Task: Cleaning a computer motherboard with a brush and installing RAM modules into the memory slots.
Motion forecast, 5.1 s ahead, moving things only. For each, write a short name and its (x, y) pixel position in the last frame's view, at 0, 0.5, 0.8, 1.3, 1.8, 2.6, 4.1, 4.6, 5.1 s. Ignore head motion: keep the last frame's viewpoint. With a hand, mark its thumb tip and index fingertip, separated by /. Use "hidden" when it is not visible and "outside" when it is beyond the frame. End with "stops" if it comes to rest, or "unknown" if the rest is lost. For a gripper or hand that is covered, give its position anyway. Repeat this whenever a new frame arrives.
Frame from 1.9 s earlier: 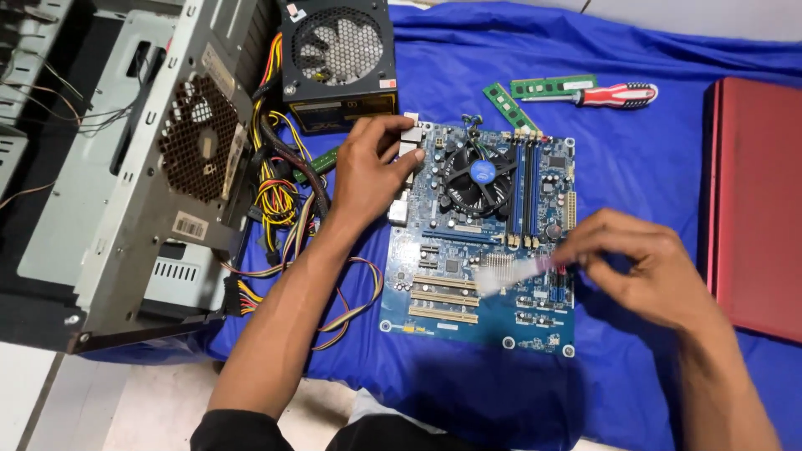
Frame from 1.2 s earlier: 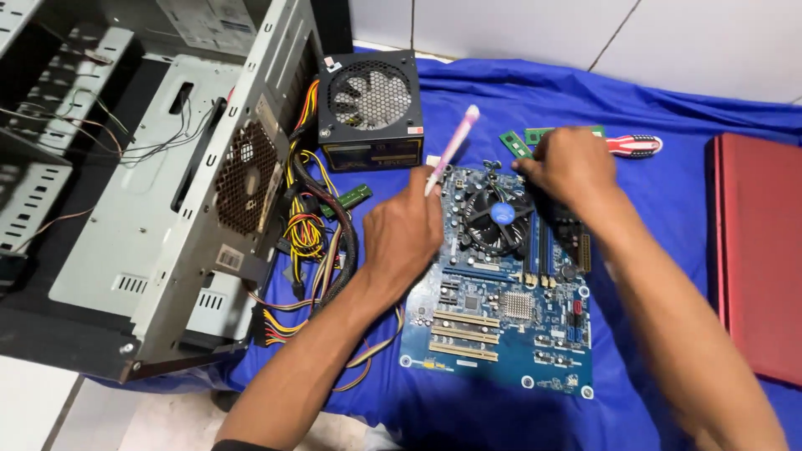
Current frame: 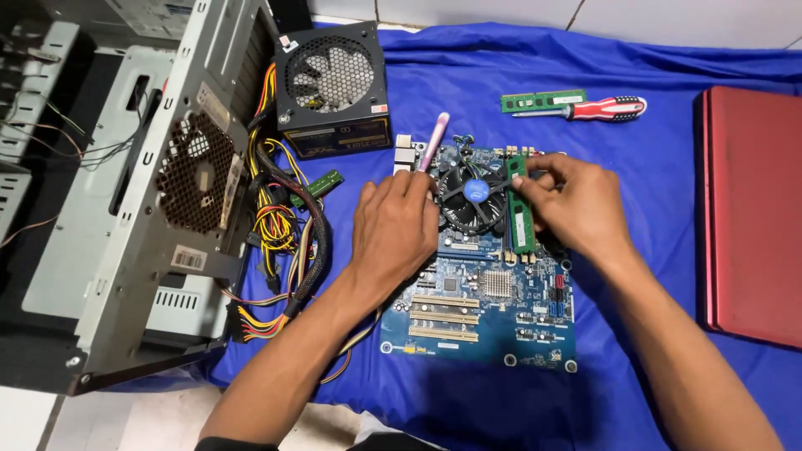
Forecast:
green RAM module: (520, 205) (554, 192) (522, 237) (523, 180) (526, 202) (516, 198) stops
left hand: (425, 202)/(430, 193) (467, 204)/(467, 173) (506, 244)/(513, 223) (539, 170)/(513, 161) (503, 143)/(511, 137) (492, 140)/(505, 141) (491, 140)/(505, 142) (491, 141)/(505, 142) (520, 159)/(505, 148)
right hand: (521, 183)/(523, 165) (552, 165)/(544, 157) (512, 200)/(496, 211) (516, 216)/(532, 177) (537, 207)/(535, 177) (525, 208)/(520, 180) (517, 206)/(519, 197) (516, 209)/(517, 199) (516, 214)/(523, 212)

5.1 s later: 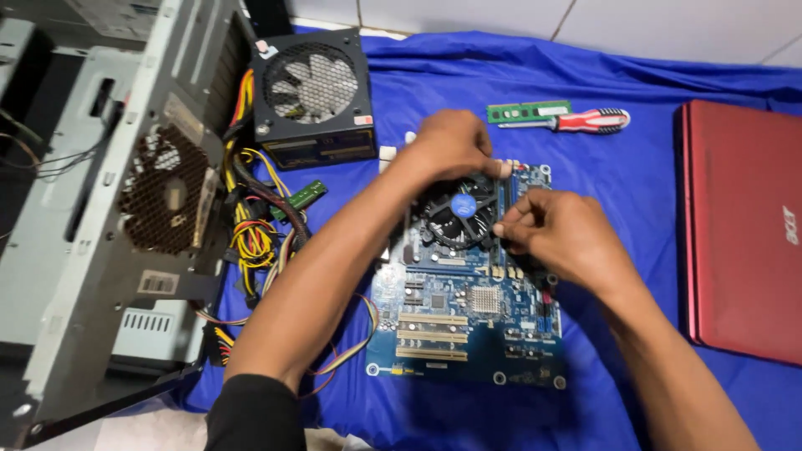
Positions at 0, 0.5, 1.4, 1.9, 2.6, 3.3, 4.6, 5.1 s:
green RAM module: (529, 111) (529, 111) (533, 168) (535, 205) (523, 217) (538, 190) (506, 214) (506, 215)
left hand: (504, 172)/(490, 161) (509, 176)/(494, 164) (484, 154)/(492, 153) (482, 159)/(502, 150) (477, 160)/(499, 155) (476, 159)/(496, 148) (475, 160)/(497, 154) (476, 159)/(497, 156)
right hand: (502, 231)/(509, 228) (508, 236)/(510, 236) (530, 99)/(530, 93) (530, 196)/(532, 175) (516, 209)/(524, 190) (536, 180)/(542, 196) (512, 202)/(518, 215) (509, 200)/(521, 213)

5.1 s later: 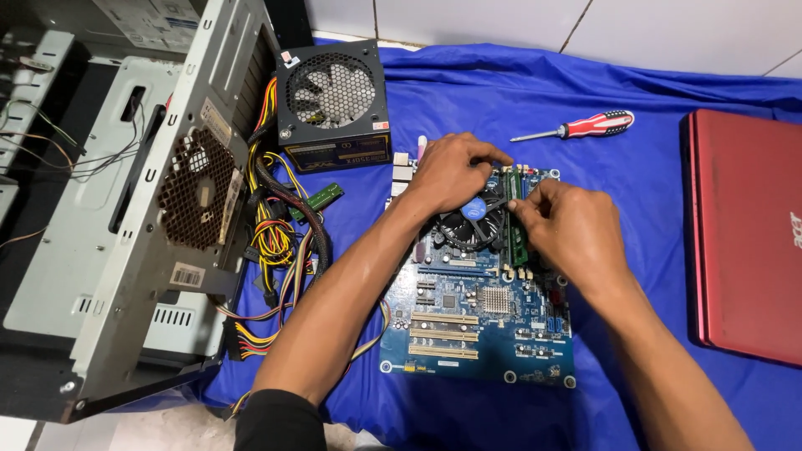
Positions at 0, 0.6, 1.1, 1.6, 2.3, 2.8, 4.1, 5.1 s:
pink and white toothbrush: (421, 145) (421, 145) (421, 145) (421, 145) (421, 145) (421, 145) (419, 183) (422, 182)
green RAM module: (516, 218) (513, 219) (506, 215) (508, 216) (516, 213) (528, 195) (525, 335) (525, 335)
left hand: (487, 164)/(508, 161) (486, 164)/(506, 161) (485, 165)/(506, 159) (485, 164)/(506, 160) (489, 165)/(507, 159) (518, 184)/(500, 170) (416, 216)/(401, 212) (412, 229)/(413, 227)
right hand: (520, 203)/(530, 216) (514, 204)/(531, 215) (512, 202)/(529, 215) (522, 209)/(524, 216) (527, 221)/(526, 225) (515, 222)/(525, 230) (563, 212)/(564, 205) (552, 223)/(565, 225)

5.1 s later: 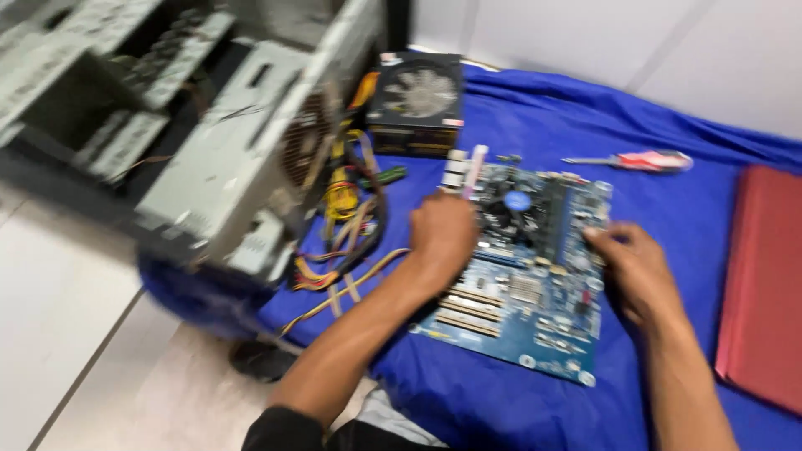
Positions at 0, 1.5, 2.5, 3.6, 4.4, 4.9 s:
pink and white toothbrush: (474, 175) (436, 129) (360, 205) (369, 233) (733, 223) (657, 197)
blue motherboard with CPU fan: (516, 263) (543, 253) (521, 198) (431, 116) (421, 113) (421, 113)
red Acer laptop: (768, 288) (768, 288) (768, 288) (768, 288) outside (762, 292)
left hand: (457, 217)/(457, 217) (428, 184)/(444, 189) (361, 258)/(368, 279) (358, 282)/(364, 294) (729, 299)/(703, 279) (640, 288)/(626, 260)
right hand: (585, 231)/(596, 236) (632, 215)/(617, 214) (612, 186)/(603, 191) (502, 85)/(483, 93) outside outside

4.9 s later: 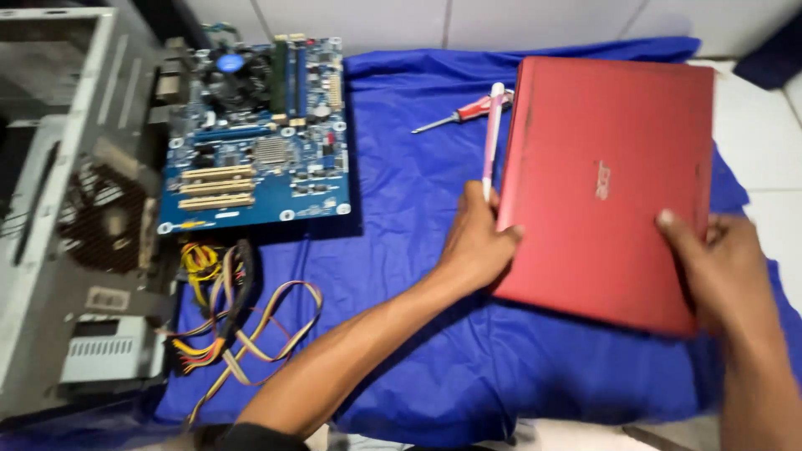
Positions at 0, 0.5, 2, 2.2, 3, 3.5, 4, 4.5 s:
pink and white toothbrush: (491, 140) (481, 128) (422, 295) (416, 307) (305, 252) (282, 270) (294, 277) (293, 279)
blue motherboard with CPU fan: (257, 129) (257, 129) (257, 129) (257, 129) (257, 129) (253, 129) (349, 37) outside
red Acer laptop: (606, 190) (492, 281) (505, 268) (501, 265) (492, 270) stops
left hand: (513, 227)/(494, 205) (434, 200)/(440, 182) (401, 359)/(376, 341) (398, 360)/(373, 341) (325, 321)/(298, 328) (302, 328)/(284, 336) (309, 323)/(295, 332) (314, 314)/(293, 338)
right hand: (662, 218)/(670, 248) (488, 375)/(452, 382) (638, 359)/(627, 302) (627, 353)/(617, 305) (437, 197)/(434, 166) (305, 84)/(326, 112) outside/(456, 25) outside

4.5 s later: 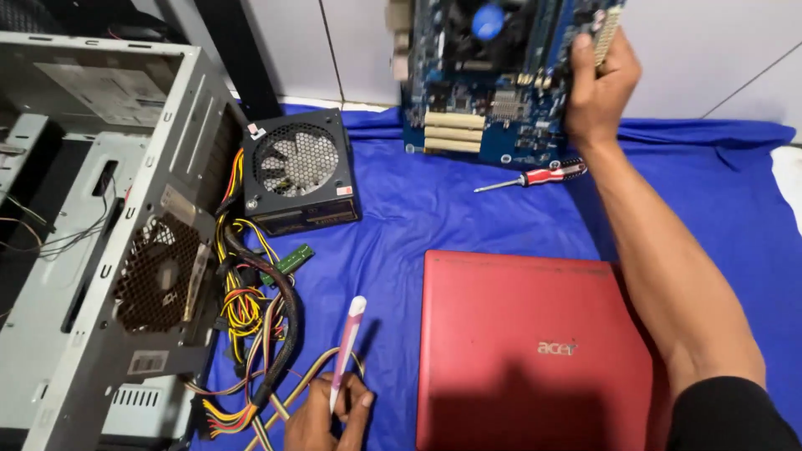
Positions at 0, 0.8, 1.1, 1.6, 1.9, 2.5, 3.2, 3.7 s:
pink and white toothbrush: (346, 348) (413, 290) (395, 270) (401, 334) (414, 346) (433, 399) (350, 323) (409, 202)
blue motherboard with CPU fan: (495, 73) (509, 113) stops
red Acer laptop: (549, 353) (558, 360) (516, 336) (505, 339) (508, 333) (507, 333) (506, 332) (547, 378)
left hand: (367, 393)/(342, 418) (446, 374)/(414, 355) (421, 364)/(396, 346) (401, 448)/(376, 399) (401, 430)/(366, 397) (402, 427)/(362, 422) (392, 418)/(356, 388) (413, 298)/(417, 254)
right hand: (590, 38)/(588, 63) (661, 332)/(686, 337) (619, 328)/(641, 317) outside/(642, 372) outside/(637, 381) outside/(634, 391) (570, 287)/(574, 254) (643, 436)/(605, 395)

